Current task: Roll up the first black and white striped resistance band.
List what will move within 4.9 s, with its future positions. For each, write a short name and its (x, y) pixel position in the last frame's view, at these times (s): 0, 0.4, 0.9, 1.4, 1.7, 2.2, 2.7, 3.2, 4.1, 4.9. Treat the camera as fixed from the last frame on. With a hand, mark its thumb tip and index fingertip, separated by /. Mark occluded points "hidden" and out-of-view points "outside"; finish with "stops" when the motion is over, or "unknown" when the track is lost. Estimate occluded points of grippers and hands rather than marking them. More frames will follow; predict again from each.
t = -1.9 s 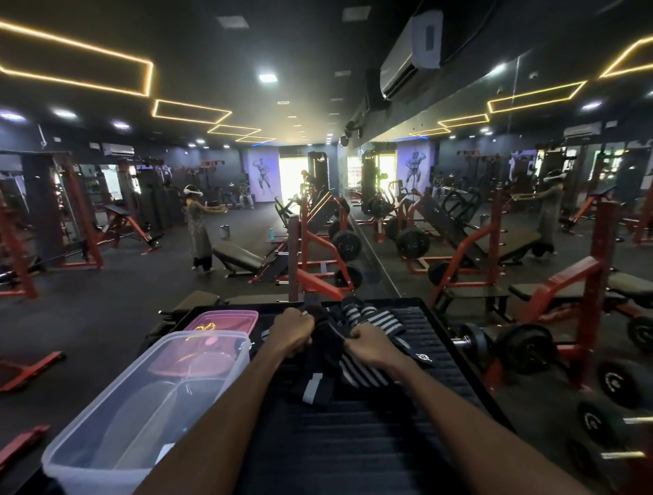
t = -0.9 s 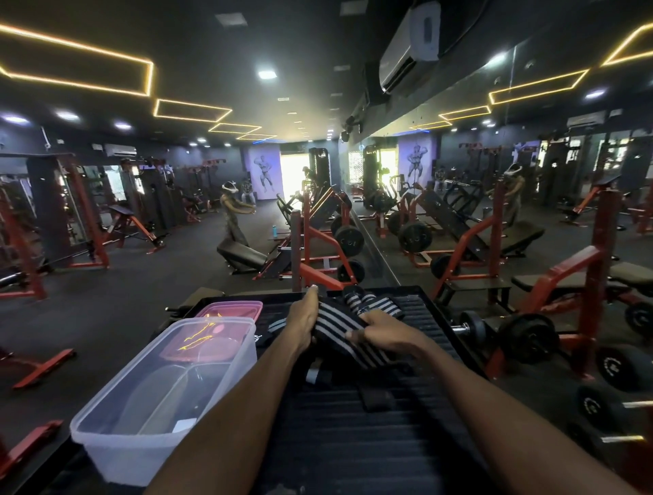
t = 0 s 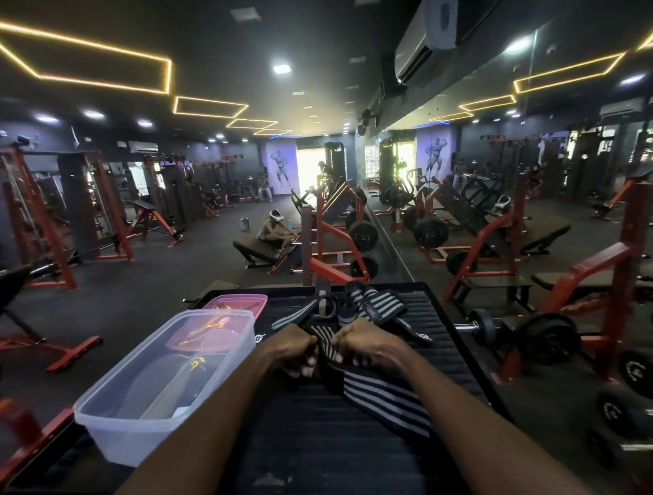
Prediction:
black and white striped band: (365, 388) (359, 385) (334, 393) (339, 392) (342, 391) (349, 368) (351, 377) (373, 403) stops
black and white striped band: (380, 305) (380, 305) (380, 305) (380, 305) (380, 305) (380, 305) (380, 305) (380, 306) (394, 323) (393, 331)
black strap with a grey stripe: (309, 365) (308, 362) (305, 347) (311, 353) (317, 339) (323, 300) stops
left hand: (314, 336)/(318, 354) (320, 323)/(325, 331) (318, 322)/(313, 331) (322, 325)/(318, 322) (309, 326)/(304, 328) (369, 334)/(372, 337) (378, 364)/(373, 375) (365, 335)/(366, 349) (366, 316)/(359, 295) (374, 297)/(380, 300)
right hand: (340, 348)/(334, 355) (336, 322)/(337, 332) (334, 334)/(326, 331) (341, 349)/(324, 336) (355, 335)/(345, 326) (400, 298)/(391, 301) (414, 327)/(411, 326) (410, 315)/(407, 320) (416, 295)/(412, 289) (421, 316)/(415, 318)

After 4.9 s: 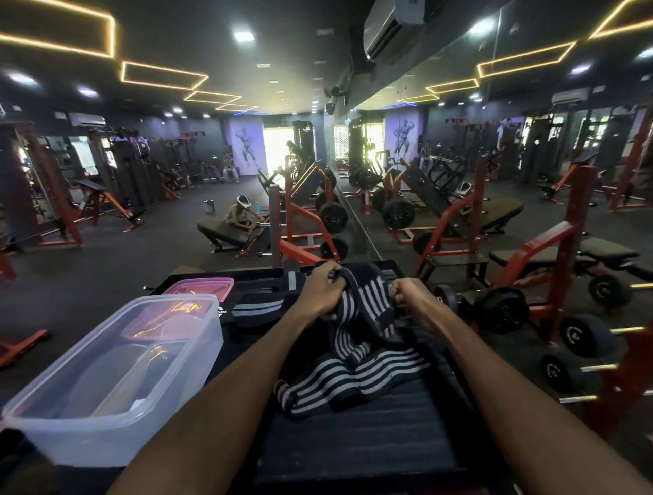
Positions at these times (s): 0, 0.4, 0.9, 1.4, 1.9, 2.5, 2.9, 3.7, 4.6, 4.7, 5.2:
black and white striped band: (362, 309) (363, 305) (341, 333) (346, 330) (354, 366) stops
left hand: (344, 275)/(350, 278) (350, 257)/(356, 248) (322, 285)/(339, 296) (339, 306)/(344, 308) (356, 310)/(365, 310) (341, 296)/(345, 301) (337, 298)/(338, 297) (339, 304)/(341, 299) (338, 298)/(334, 293) (338, 298)/(336, 296) (338, 299)/(336, 298)
right hand: (390, 292)/(384, 295) (367, 315)/(363, 323) (356, 332)/(355, 328) (364, 324)/(370, 322) (367, 289)/(364, 284) (347, 293)/(345, 295) (347, 300)/(344, 297) (346, 304)/(343, 300) (346, 303)/(344, 295) stops

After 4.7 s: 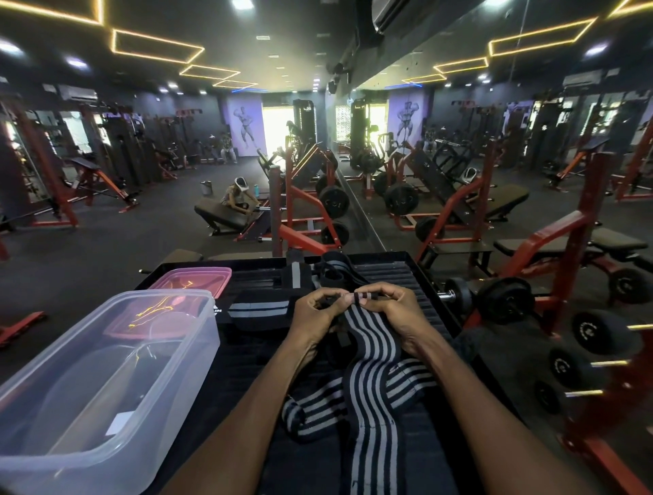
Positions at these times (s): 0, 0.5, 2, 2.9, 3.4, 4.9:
black and white striped band: (371, 380) (369, 380) (377, 377) (381, 368) (380, 358) (368, 341)

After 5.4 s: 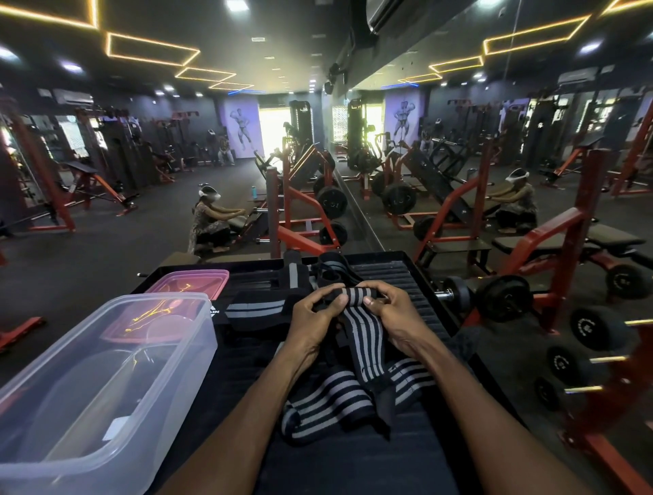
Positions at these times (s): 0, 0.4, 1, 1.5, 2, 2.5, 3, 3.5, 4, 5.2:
black and white striped band: (364, 337) (363, 333) (358, 309) (356, 305) (354, 301) (350, 298) (344, 295) (346, 297) (351, 299) (353, 311)
left hand: (348, 298)/(346, 290) (346, 307)/(347, 289) (346, 296)/(345, 288) (347, 295)/(346, 290) (347, 302)/(343, 291) (343, 304)/(338, 289) (339, 303)/(333, 285) (339, 309)/(336, 288) (357, 305)/(347, 291) (351, 312)/(346, 297)
right hand: (364, 301)/(355, 290) (361, 300)/(355, 291) (362, 303)/(358, 285) (361, 294)/(356, 284) (356, 303)/(354, 288) (353, 318)/(349, 305) (351, 326)/(350, 310) (364, 323)/(353, 311) (360, 296)/(354, 296) (352, 299)/(348, 302)

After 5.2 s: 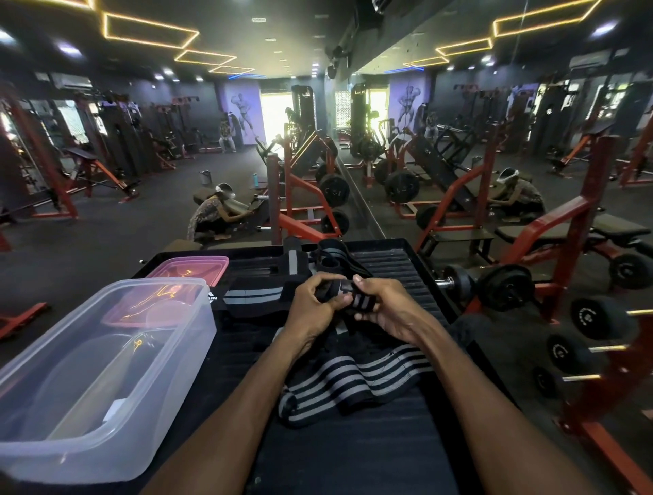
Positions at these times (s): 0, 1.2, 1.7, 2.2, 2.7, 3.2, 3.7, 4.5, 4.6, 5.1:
black and white striped band: (350, 382) (350, 382) (344, 363) (357, 342) (365, 314) (344, 288) (296, 360) (298, 358) (301, 349) (301, 354)
black and white striped band: (351, 297) (379, 319) hidden hidden hidden hidden hidden (362, 327) stops
left hand: (349, 299)/(345, 283) (374, 330)/(358, 343) (348, 330)/(353, 317) (340, 324)/(335, 328) (323, 313)/(316, 319) (290, 302)/(302, 287) (328, 291)/(332, 279) (322, 278)/(317, 263) (315, 273)/(314, 272) (336, 277)/(356, 293)
right hand: (351, 285)/(346, 289) (379, 319)/(385, 304) (358, 349)/(368, 354) (364, 331)/(379, 337) (369, 303)/(377, 312) (349, 299)/(351, 305) (305, 333)/(305, 356) (329, 282)/(331, 283) (335, 279)/(335, 275) (342, 282)/(337, 267)

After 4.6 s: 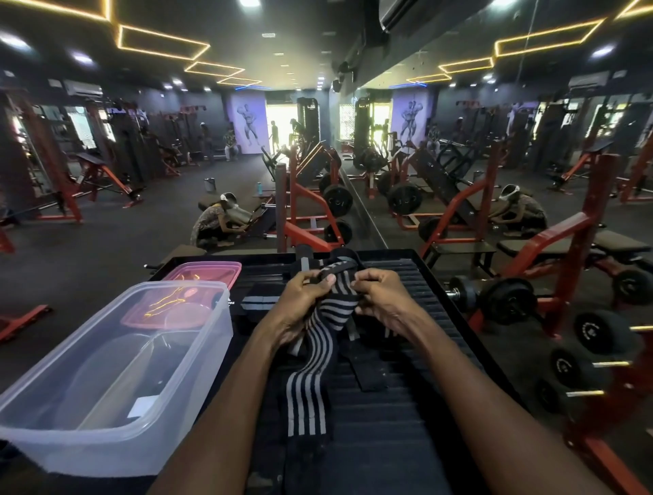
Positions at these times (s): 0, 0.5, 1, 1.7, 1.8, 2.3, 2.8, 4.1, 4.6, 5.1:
black and white striped band: (318, 352) (318, 358) (343, 369) (341, 371) (343, 370) (344, 370) (345, 368) (345, 366) (342, 365) (337, 362)
left hand: (333, 279)/(331, 279) (355, 283)/(372, 299) (331, 279)/(335, 290) (333, 288)/(334, 286) (334, 288)/(335, 287) (332, 289)/(335, 284) (333, 289)/(334, 282) (333, 285)/(337, 280) (336, 283)/(339, 284) (334, 278)/(338, 280)
right hand: (351, 285)/(352, 282) (357, 289)/(352, 275) (345, 296)/(342, 292) (348, 290)/(341, 285) (348, 293)/(341, 285) (345, 289)/(344, 284) (345, 287)/(342, 284) (352, 290)/(349, 282) stops

